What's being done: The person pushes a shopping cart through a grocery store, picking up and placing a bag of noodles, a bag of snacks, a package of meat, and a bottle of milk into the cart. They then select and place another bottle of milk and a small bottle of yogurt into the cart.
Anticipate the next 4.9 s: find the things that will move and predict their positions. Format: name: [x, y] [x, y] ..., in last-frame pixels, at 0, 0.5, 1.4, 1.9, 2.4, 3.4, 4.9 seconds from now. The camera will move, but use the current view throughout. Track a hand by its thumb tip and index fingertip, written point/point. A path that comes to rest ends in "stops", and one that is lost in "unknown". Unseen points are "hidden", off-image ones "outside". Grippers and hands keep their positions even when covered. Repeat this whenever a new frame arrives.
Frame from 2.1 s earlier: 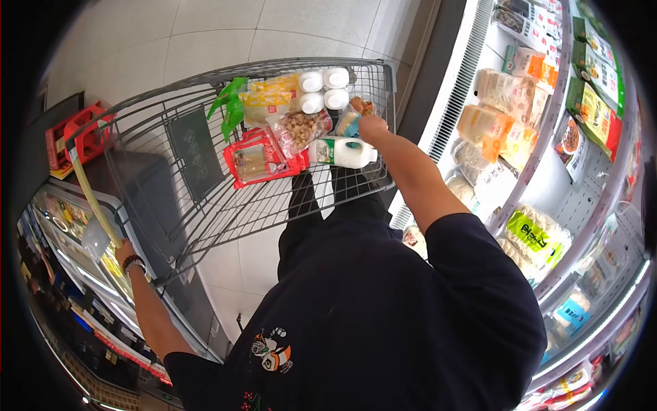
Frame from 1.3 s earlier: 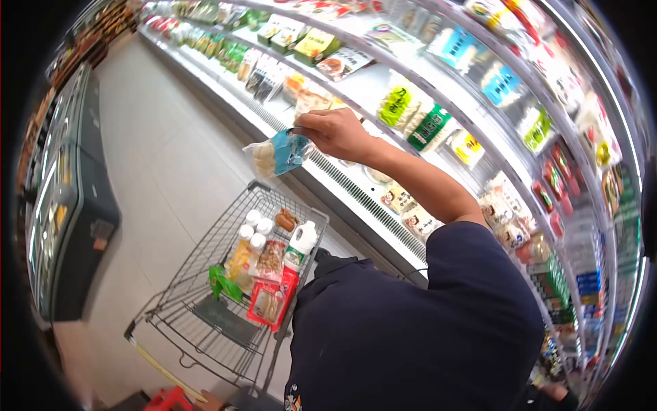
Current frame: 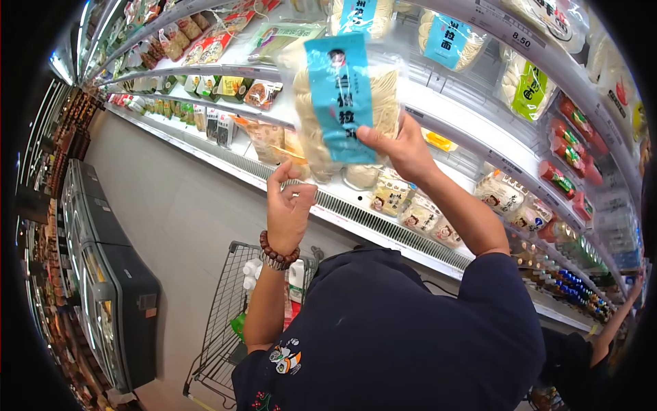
wire shopping cart: [234, 319] [244, 324] [247, 324] [247, 322] [243, 337] [266, 338] [251, 326]
noodle bag with blue label: [342, 101] [347, 32] [344, 43] [341, 43] stops
small clear pack of brown meat: [281, 258] [281, 258] [281, 258] [281, 258] [281, 258] [281, 258] [246, 277]
left hand: [306, 186]/[291, 164] [283, 308]/[284, 307] [289, 313]/[291, 311] [295, 313]/[296, 311] [288, 322]/[289, 321] outside outside
right hand: [360, 132]/[360, 107] [349, 47]/[361, 35] [342, 64]/[374, 61] [341, 71]/[389, 51] [320, 142]/[326, 124] [306, 288]/[304, 282] [242, 279]/[244, 274]

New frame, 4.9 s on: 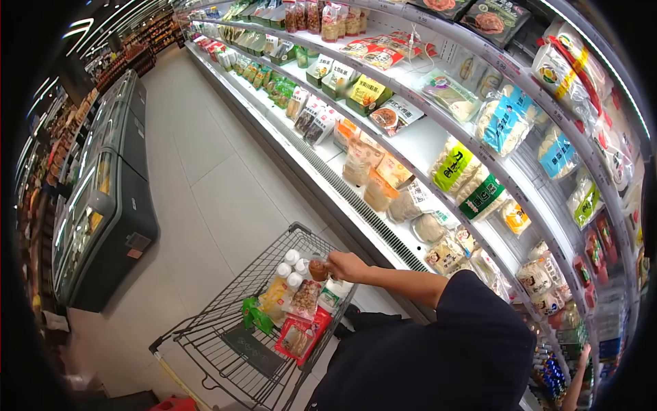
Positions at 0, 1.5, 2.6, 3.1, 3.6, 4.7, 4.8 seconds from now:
wire shopping cart: [267, 319] [282, 335] [270, 330] [260, 336] outside [273, 329] [269, 327]
red-trimmed pouch of brown snacks: [304, 298] [304, 298] [308, 282] [302, 330] [297, 387] [364, 261] [365, 255]
small clear pack of brown meat: [319, 268] [325, 262] [329, 251] stops
left hand: [215, 410]/outside [214, 408]/outside [215, 404]/[219, 409] [207, 400]/[190, 404] [306, 410]/[287, 392] [207, 393]/[220, 402] [206, 394]/[221, 403]
right hand: [328, 268]/[331, 264] [317, 255]/[312, 250] [312, 284]/[317, 281] [309, 353]/[317, 348] [284, 408]/[282, 395] [366, 279]/[364, 268] [367, 273]/[366, 260]

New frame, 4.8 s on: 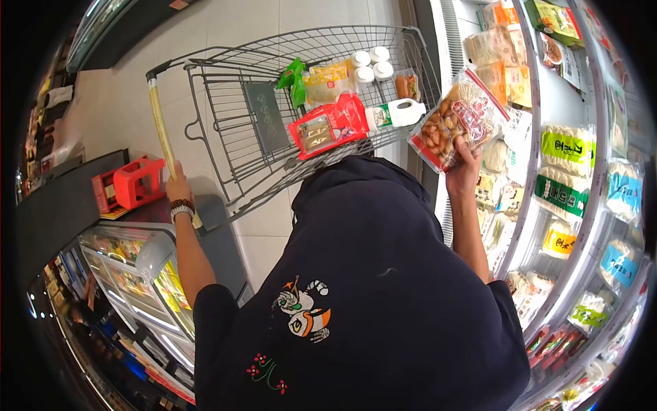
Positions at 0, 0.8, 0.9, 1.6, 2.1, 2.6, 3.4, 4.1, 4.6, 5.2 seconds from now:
wire shopping cart: [298, 111] [310, 48] [310, 33] outside outside outside outside outside outside outside
red-trimmed pouch of brown snacks: [459, 121] [489, 81] [497, 64] outside hidden hidden hidden hidden hidden hidden
left hand: [176, 161]/[186, 177] [194, 118]/[195, 128] [200, 101]/[199, 107] [217, 14]/[214, 17] outside outside outside outside outside outside
right hand: [459, 139]/[464, 126] [501, 92]/[503, 82] [509, 73]/[513, 66] unknown

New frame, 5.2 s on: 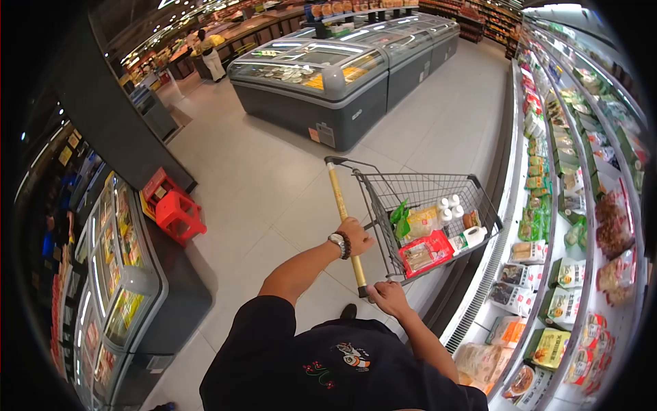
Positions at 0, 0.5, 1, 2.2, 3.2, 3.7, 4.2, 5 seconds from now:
wire shopping cart: [421, 224] [460, 261] [471, 266] [464, 259] [463, 259] [452, 263] [451, 261] [462, 265]
left hand: [372, 240]/[360, 242] [376, 240]/[374, 234] [397, 278]/[400, 268] [389, 297]/[392, 280] [389, 298]/[390, 280] [387, 293]/[388, 277] stops
right hand: [366, 291]/[379, 296] [452, 320]/[450, 327] [473, 325]/[476, 324] [479, 323]/[481, 324] stops

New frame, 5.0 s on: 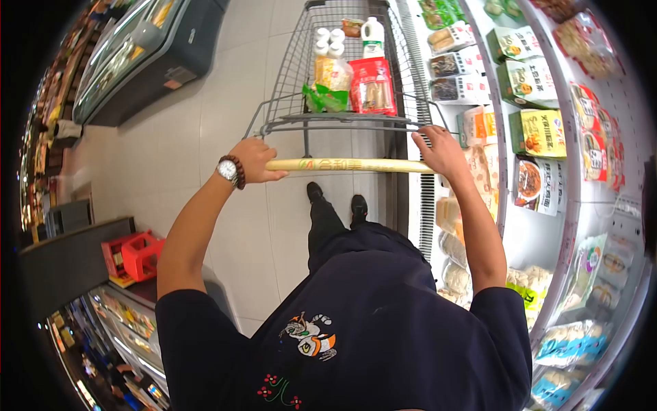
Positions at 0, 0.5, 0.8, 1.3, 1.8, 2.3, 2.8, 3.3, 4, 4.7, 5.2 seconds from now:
wire shopping cart: [344, 82] [355, 76] [355, 76] [354, 74] [356, 70] [341, 65] [341, 62] [329, 51] [310, 42] [300, 32] [307, 18]
left hand: [281, 175]/[265, 161] [283, 175]/[265, 162] [282, 174]/[265, 162] [282, 172]/[264, 161] [291, 133]/[284, 123] [348, 123]/[348, 106] [349, 118]/[348, 103] [341, 106]/[339, 92] [329, 82]/[327, 74] [315, 65]/[314, 60] [308, 52]/[311, 44]
right hand: [415, 135]/[423, 132] [419, 136]/[426, 137] [417, 136]/[425, 136] [416, 135]/[424, 134] [413, 131]/[423, 125] [371, 119]/[384, 113] [371, 113]/[382, 104] [362, 99]/[375, 92] [378, 89]/[384, 76] [366, 75]/[370, 63] [364, 62]/[369, 54]

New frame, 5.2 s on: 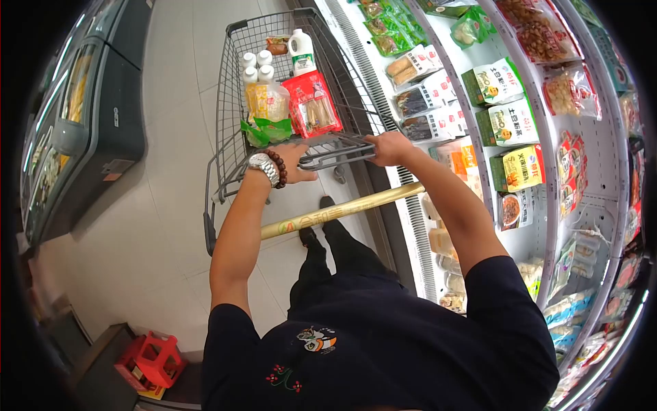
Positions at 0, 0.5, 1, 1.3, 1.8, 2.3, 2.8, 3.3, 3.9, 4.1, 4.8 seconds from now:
wire shopping cart: [284, 108] [302, 102] [296, 126] [288, 149] [275, 144] [274, 139] [257, 125] [246, 95] [250, 83] [245, 87] [248, 99]
small clear pack of brown meat: [277, 45] [277, 45] [277, 45] [277, 45] [277, 45] [277, 45] [277, 45] [277, 45] [277, 45] [277, 45] [329, 57]
left hand: [316, 178]/[303, 149] [234, 193]/[213, 183] [252, 198]/[245, 204] [212, 204]/[205, 203] [220, 231]/[189, 239] [182, 234]/[179, 238] [145, 191]/[141, 197] [129, 149]/[127, 153] [134, 125]/[128, 132] [133, 128]/[129, 137] [133, 133]/[130, 140]
right hand: [368, 160]/[367, 143] [368, 149]/[366, 126] [395, 151]/[398, 128] [366, 183]/[373, 161] [337, 257]/[327, 241] [414, 129]/[413, 122] [380, 92]/[386, 90] [349, 93]/[362, 91] [348, 53]/[352, 50] [334, 54]/[337, 50] [327, 48]/[329, 51]

